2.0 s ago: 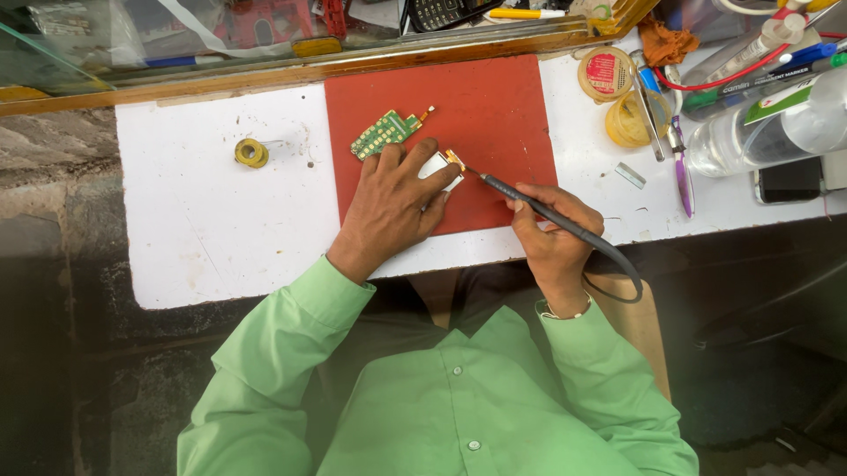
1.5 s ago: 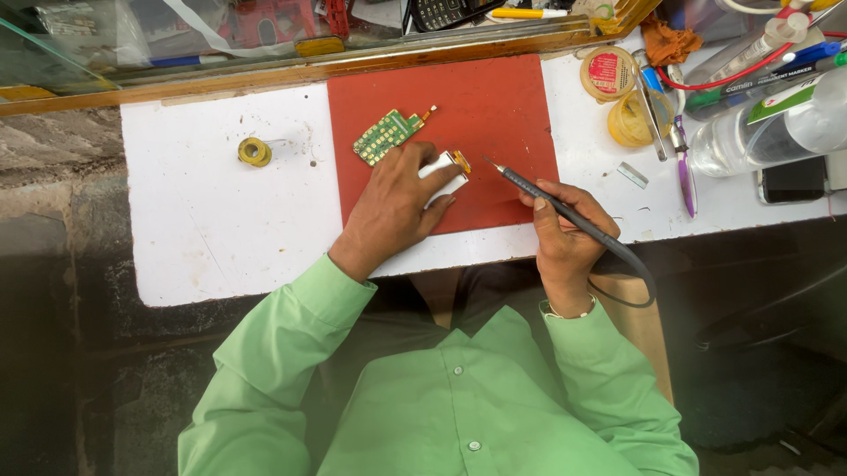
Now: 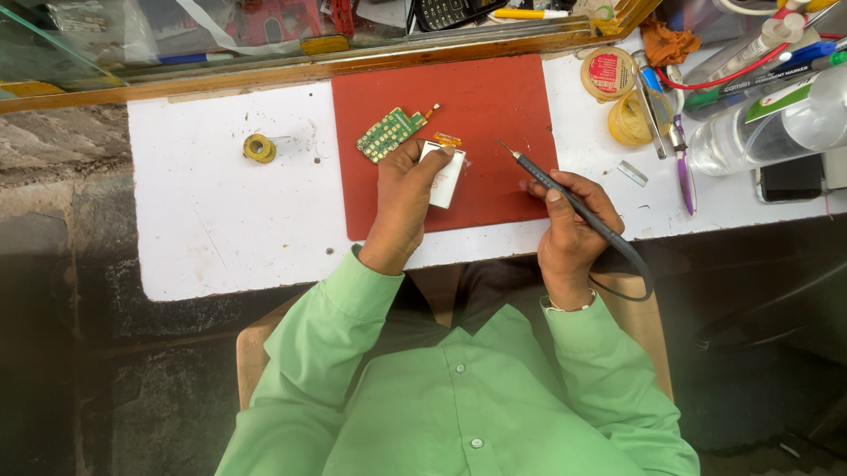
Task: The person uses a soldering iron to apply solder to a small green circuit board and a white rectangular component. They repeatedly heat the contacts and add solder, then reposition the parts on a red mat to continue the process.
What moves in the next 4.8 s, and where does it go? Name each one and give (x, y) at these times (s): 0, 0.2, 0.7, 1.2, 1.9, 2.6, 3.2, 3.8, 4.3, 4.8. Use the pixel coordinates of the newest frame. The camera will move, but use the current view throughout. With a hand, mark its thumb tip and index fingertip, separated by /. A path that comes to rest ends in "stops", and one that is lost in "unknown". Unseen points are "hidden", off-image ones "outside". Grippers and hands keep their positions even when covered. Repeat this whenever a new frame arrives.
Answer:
black soldering iron: (576, 204) (576, 204) (553, 205) (558, 212) (567, 211) (522, 206) (517, 205) stops
white rectangular display module: (443, 176) (459, 177) (487, 203) (493, 209) (504, 201) (467, 185) (460, 182) (465, 188) stops
green circuit board: (390, 134) (390, 134) (390, 134) (390, 134) (393, 131) (464, 140) (463, 139) (471, 148) stops
left hand: (447, 147)/(453, 154) (458, 153)/(464, 155) (479, 166)/(483, 163) (454, 148)/(460, 148) (401, 149)/(381, 125) (439, 149)/(459, 150) (459, 152)/(472, 146) (463, 152)/(479, 161) (457, 151)/(477, 168) (459, 152)/(478, 170)
right hand: (553, 186)/(554, 174) (556, 188)/(555, 163) (503, 210)/(535, 186) (510, 215)/(540, 193) (523, 210)/(554, 192) (476, 209)/(505, 187) (457, 213)/(497, 192) (453, 211)/(486, 191) (453, 221)/(488, 194) (457, 218)/(490, 195)

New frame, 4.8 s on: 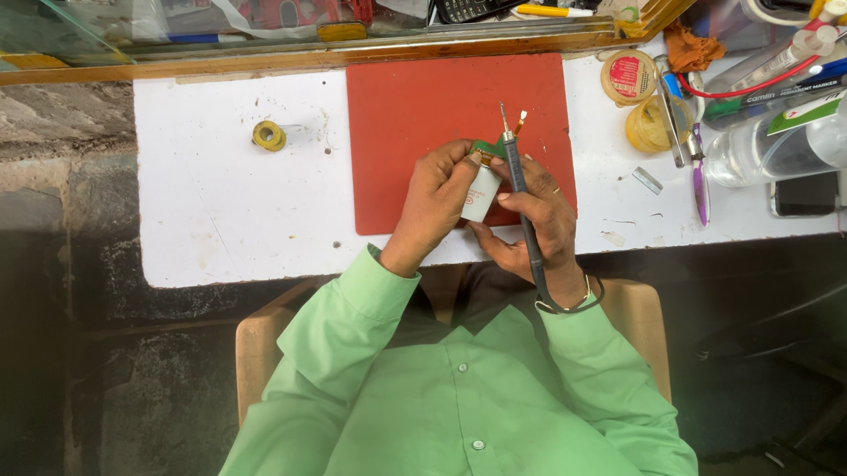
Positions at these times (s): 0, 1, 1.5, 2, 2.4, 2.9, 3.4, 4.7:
left hand: (473, 153)/(491, 172) (472, 154)/(494, 165) (459, 152)/(489, 149) stops

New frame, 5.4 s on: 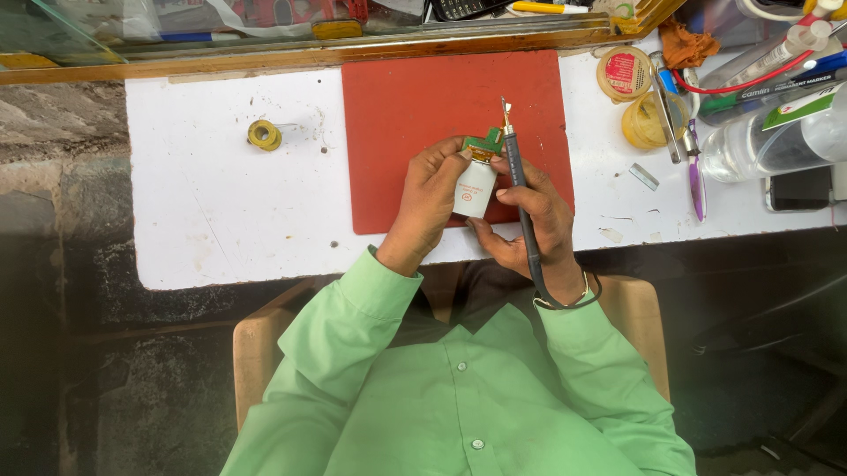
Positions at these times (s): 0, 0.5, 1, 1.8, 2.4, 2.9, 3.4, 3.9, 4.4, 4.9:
black soldering iron: (523, 201) (523, 201) (523, 201) (523, 201) (523, 201) (575, 194) (560, 186) (557, 181) stops
white rectangular display module: (474, 188) (474, 188) (474, 188) (474, 188) (473, 190) (460, 174) (449, 172) stops
green circuit board: (483, 145) (483, 146) (483, 145) (483, 146) (482, 146) (473, 133) (463, 131) (468, 136) stops
left hand: (466, 150)/(489, 150) (466, 152)/(489, 149) (466, 151)/(490, 150) (466, 151)/(489, 148) (466, 151)/(489, 149) (452, 139)/(478, 140) (445, 131)/(469, 135) (451, 139)/(473, 148) stops
right hand: (468, 217)/(502, 190) (469, 217)/(503, 190) (470, 217)/(503, 191) (468, 216)/(503, 190) (468, 220)/(503, 191) (575, 195)/(563, 161) (519, 164)/(522, 151) (515, 160)/(518, 148) stops

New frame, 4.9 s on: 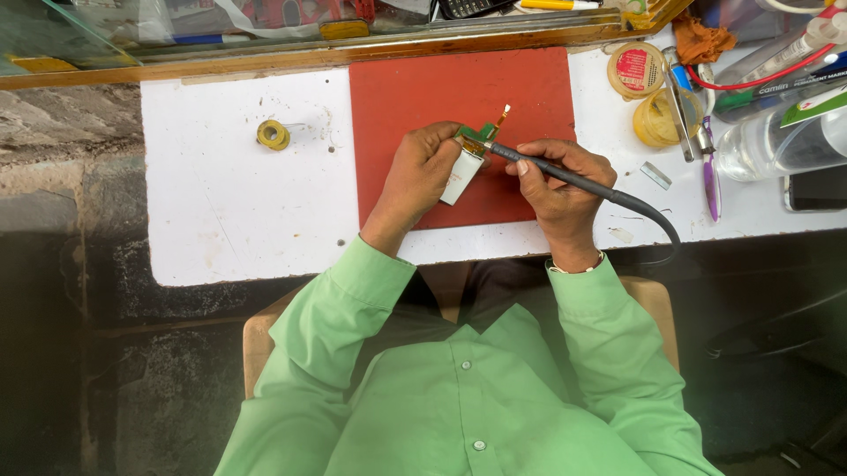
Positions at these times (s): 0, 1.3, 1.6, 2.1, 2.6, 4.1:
black soldering iron: (566, 176) (566, 180) (566, 181) (591, 203) (590, 208) (571, 208)
left hand: (457, 139)/(480, 144) (456, 141)/(479, 150) (454, 143)/(478, 151) (465, 140)/(482, 144) (464, 131)/(478, 132) (476, 142)/(480, 146)
right hand: (521, 157)/(525, 146) (523, 159)/(526, 149) (521, 159)/(524, 148) (555, 181)/(559, 170) (554, 184)/(562, 173) (533, 181)/(539, 169)

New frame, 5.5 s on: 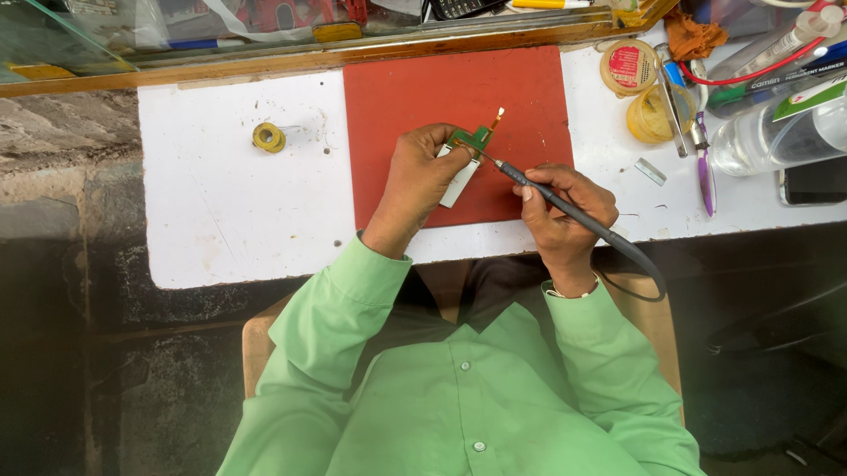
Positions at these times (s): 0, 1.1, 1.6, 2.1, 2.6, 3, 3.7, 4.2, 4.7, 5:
black soldering iron: (566, 208) (615, 246) (586, 250) (579, 251) (587, 260) (587, 268) (584, 264) stops
white rectangular display module: (458, 178) (446, 179) (451, 181) (457, 184) (462, 195) (458, 203) (463, 202) stops
green circuit board: (470, 140) (475, 165) (480, 172) (485, 178) (489, 197) stops
left hand: (471, 147)/(476, 150) (449, 211)/(439, 150) (461, 215)/(455, 149) (469, 210)/(442, 142) (471, 222)/(456, 140) (469, 229)/(449, 156) (475, 227)/(447, 152) stops
right hand: (527, 182)/(532, 172) (586, 221)/(594, 212) (551, 228)/(559, 213) (541, 229)/(549, 218) (549, 239)/(559, 231) (551, 244)/(562, 237) (542, 240)/(550, 234) stops

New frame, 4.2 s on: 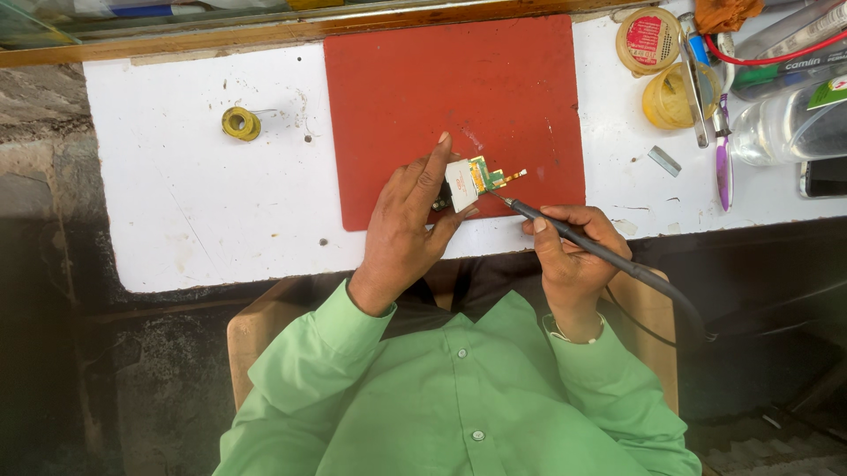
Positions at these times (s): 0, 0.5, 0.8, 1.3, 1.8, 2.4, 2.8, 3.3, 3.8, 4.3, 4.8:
black soldering iron: (585, 243) (585, 239) (584, 241) (584, 242) (584, 245) (592, 234) (591, 244) (568, 264) stops
right hand: (541, 218)/(547, 213) (540, 215)/(549, 210) (540, 217)/(547, 211) (541, 217)/(548, 212) (540, 218)/(547, 212) (549, 217)/(556, 199) (554, 216)/(556, 202) (530, 231)/(538, 219) stops

